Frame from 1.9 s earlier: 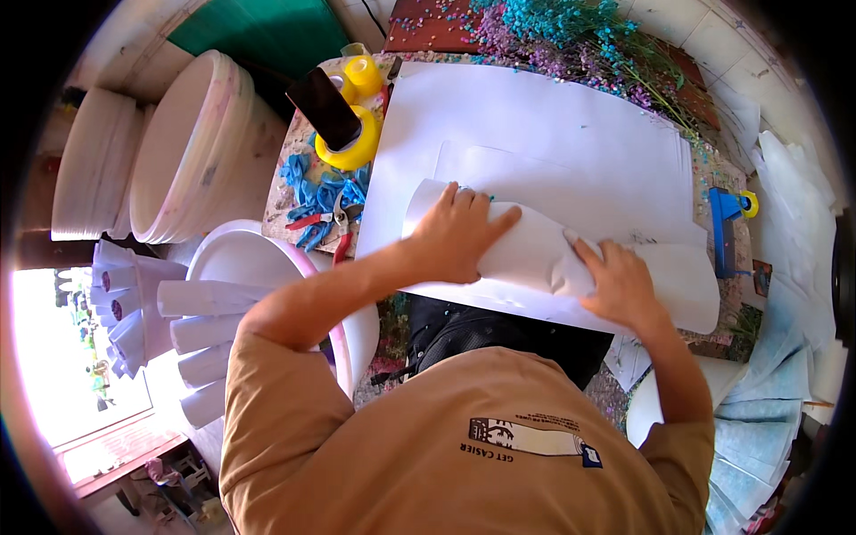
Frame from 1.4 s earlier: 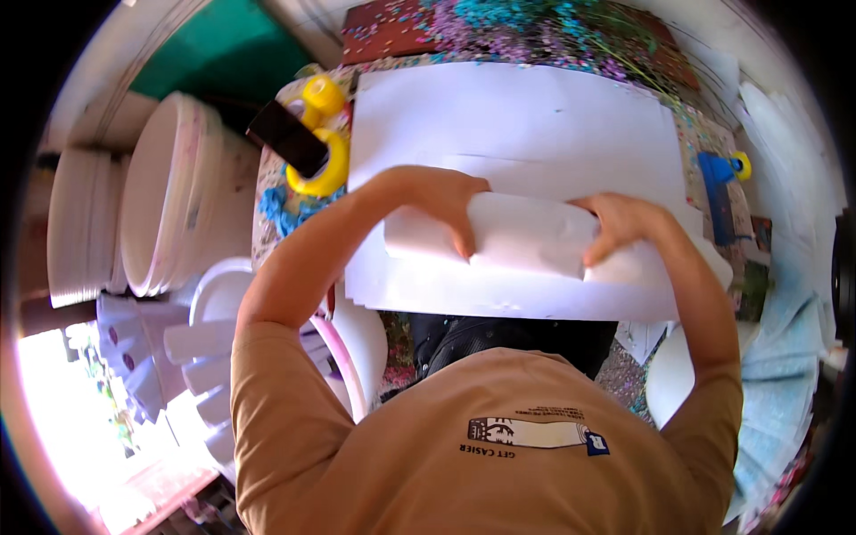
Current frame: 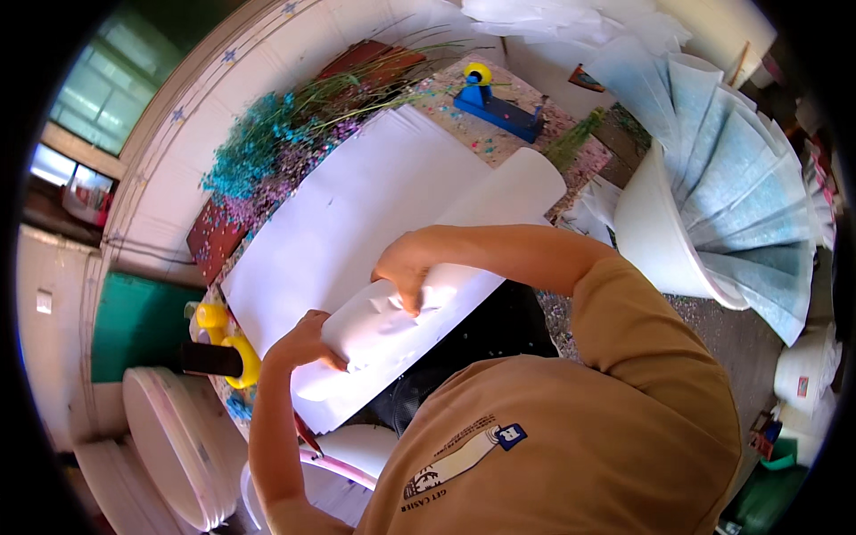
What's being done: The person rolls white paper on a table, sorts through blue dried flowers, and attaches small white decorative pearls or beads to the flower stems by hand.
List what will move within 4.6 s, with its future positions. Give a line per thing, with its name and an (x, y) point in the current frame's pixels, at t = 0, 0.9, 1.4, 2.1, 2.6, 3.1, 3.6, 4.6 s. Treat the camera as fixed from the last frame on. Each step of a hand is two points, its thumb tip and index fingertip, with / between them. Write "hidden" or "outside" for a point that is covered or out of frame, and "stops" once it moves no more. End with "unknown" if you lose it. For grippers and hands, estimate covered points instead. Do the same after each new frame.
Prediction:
blue flower bouquet wrapped in white paper: (431, 278) (416, 288) (405, 311) (393, 302) (389, 323) (378, 311) (394, 287) (398, 293)
left hand: (345, 369)/(340, 325) (359, 368)/(352, 321) (370, 376)/(357, 340) (393, 347)/(350, 300) (376, 351)/(359, 315) (392, 339)/(346, 307) stops
right hand: (423, 317)/(388, 295) (435, 312)/(390, 278) (437, 320)/(392, 283) (446, 306)/(416, 296) (427, 313)/(370, 278) (464, 359)/(430, 341) (495, 246)/(469, 211) (500, 233)/(483, 214)

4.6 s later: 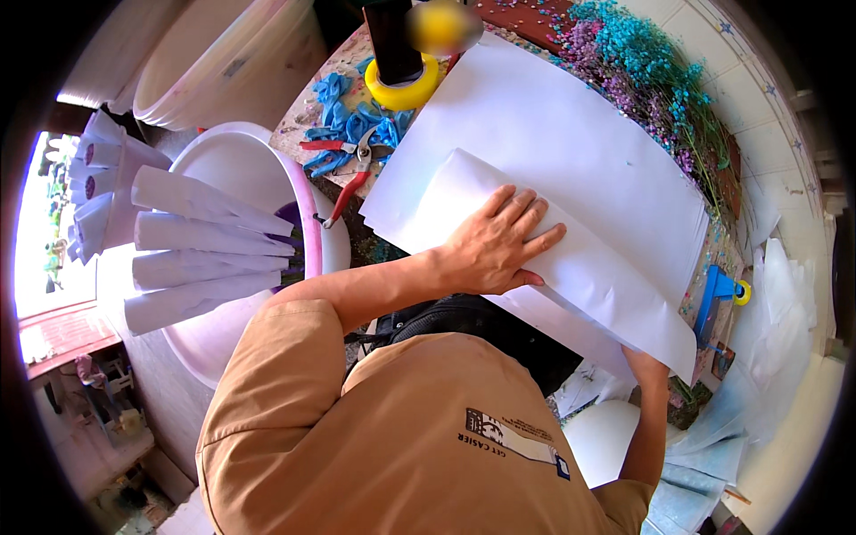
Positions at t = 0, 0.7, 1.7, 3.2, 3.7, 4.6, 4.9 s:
blue flower bouquet wrapped in white paper: (564, 261) (568, 257) (603, 297) (604, 292) (605, 293) (599, 291) (580, 273)
left hand: (538, 277)/(569, 229) (538, 283)/(565, 229) (497, 278)/(551, 228) (502, 277)/(550, 225) (503, 278)/(552, 226) (504, 282)/(546, 229) (515, 280)/(559, 227)
right hand: (625, 337)/(638, 317) (637, 341)/(652, 325) (737, 325)/(728, 333) (744, 282)/(728, 294) (735, 297)/(729, 301) (702, 362)/(700, 367) (617, 299)/(613, 306)

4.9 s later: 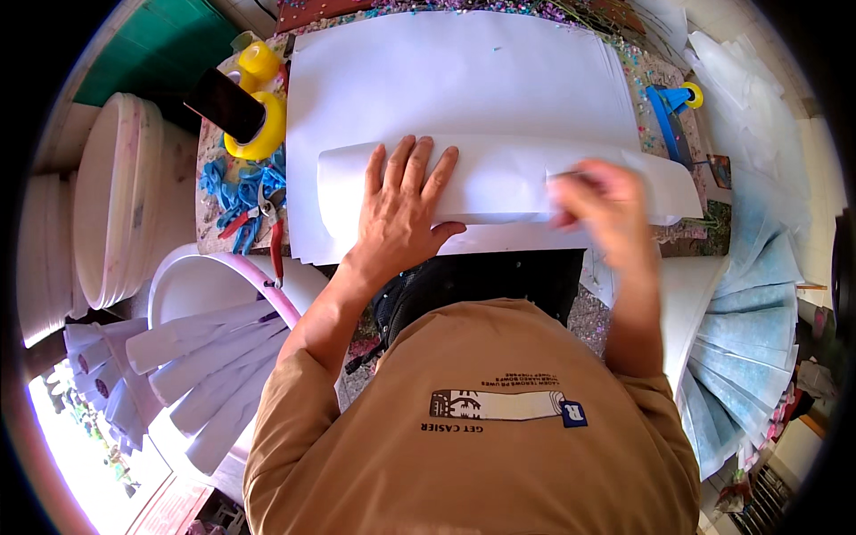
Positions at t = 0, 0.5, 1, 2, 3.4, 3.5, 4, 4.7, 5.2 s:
blue flower bouquet wrapped in white paper: (508, 181) (506, 178) (553, 182) (505, 176) (516, 180) (520, 177) (502, 130) (510, 163) (492, 99)
left hand: (456, 226)/(456, 153) (478, 190)/(456, 135) (378, 181)/(371, 146) (337, 193)/(342, 197) (489, 194)/(507, 131) (494, 196)/(514, 139) (461, 140)/(483, 96) (558, 217)/(587, 176) (547, 116)/(593, 120)
right hand: (555, 181)/(558, 189) (496, 227)/(519, 216) (729, 147)/(727, 153) (697, 162)/(694, 169) (558, 197)/(529, 139) (554, 187)/(528, 138) (600, 164)/(597, 137) (593, 209)/(598, 177) (600, 140)/(595, 121)

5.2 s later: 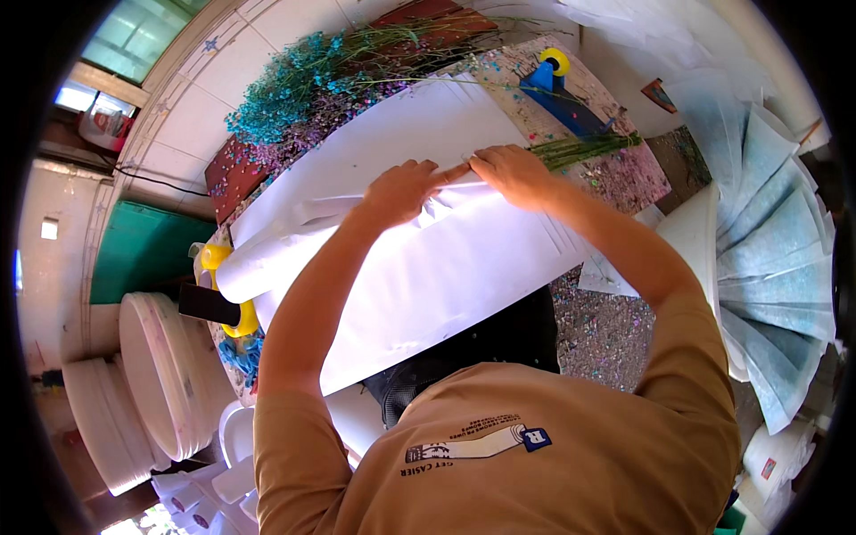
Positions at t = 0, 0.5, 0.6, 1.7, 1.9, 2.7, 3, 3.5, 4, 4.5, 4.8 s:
blue flower bouquet wrapped in white paper: (374, 214) (378, 253) (386, 265) (445, 220) (441, 216) (454, 226) (448, 229) (447, 233) (446, 255) (457, 266) (456, 267)
left hand: (428, 195)/(467, 170) (477, 236)/(492, 195) (489, 239)/(490, 210) (554, 227)/(559, 205) (553, 211)/(558, 193) (573, 217)/(585, 193) (575, 221)/(589, 194) (582, 219)/(584, 189) (464, 98)/(466, 71) (366, 55)/(364, 51) (391, 75)/(383, 52)
right hand: (492, 179)/(476, 165) (520, 219)/(502, 179) (521, 238)/(504, 201) (588, 119)/(586, 121) (619, 219)/(616, 206) (607, 155)/(606, 154) (602, 156)/(597, 161) (605, 194)/(614, 170) (593, 251)/(593, 216) (600, 257)/(595, 217) (597, 261)/(590, 214)

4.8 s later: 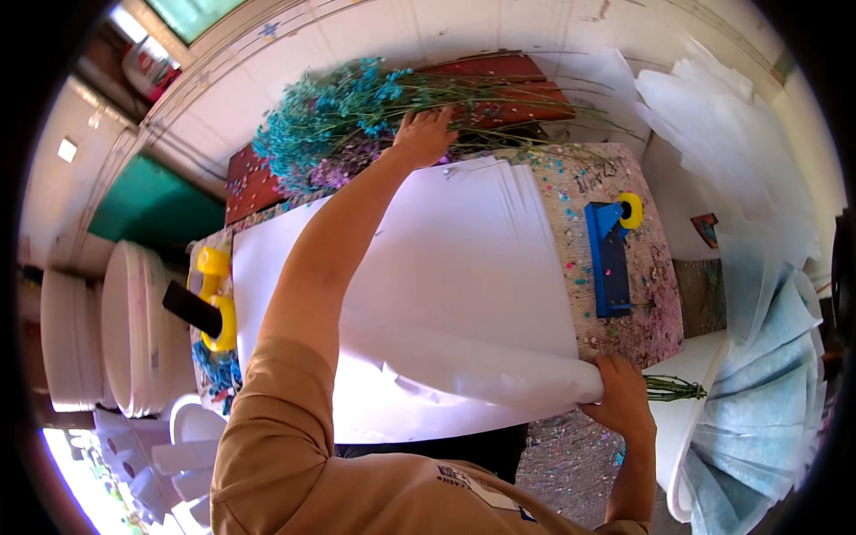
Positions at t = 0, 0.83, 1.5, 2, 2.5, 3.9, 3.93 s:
blue flower bouquet wrapped in white paper: (448, 368) (382, 389) (513, 503) (479, 496) (471, 495) (463, 493) (463, 493)
loose bunch of teal dried flowers: (350, 110) (245, 435) stops
left hand: (452, 135)/(452, 105) (348, 443)/(384, 380) outside/(503, 525) outside (402, 520)/(400, 515) (371, 504)/(394, 496) (377, 507)/(400, 499)
right hand: (586, 407)/(597, 362) (490, 446)/(489, 393) (488, 516)/(540, 479) (481, 516)/(522, 489) (480, 515)/(513, 490) stops

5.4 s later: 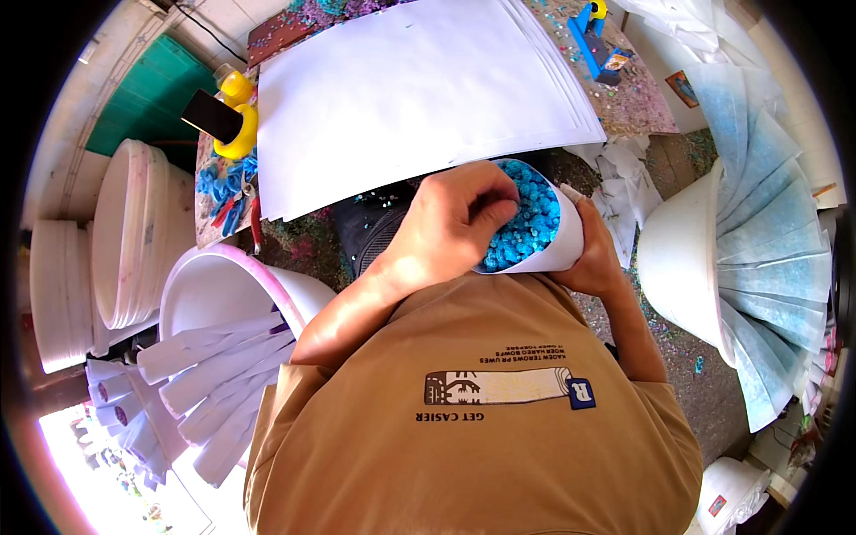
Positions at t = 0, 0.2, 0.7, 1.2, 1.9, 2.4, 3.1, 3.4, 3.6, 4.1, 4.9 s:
left hand: (513, 213)/(513, 200) (507, 215)/(513, 201) (506, 211)/(511, 198) (517, 218)/(527, 199) (501, 226)/(507, 210) (498, 215)/(507, 217) (446, 198)/(457, 179) (484, 198)/(488, 185) (459, 176)/(458, 177) (468, 186)/(473, 170) (470, 182)/(471, 172)

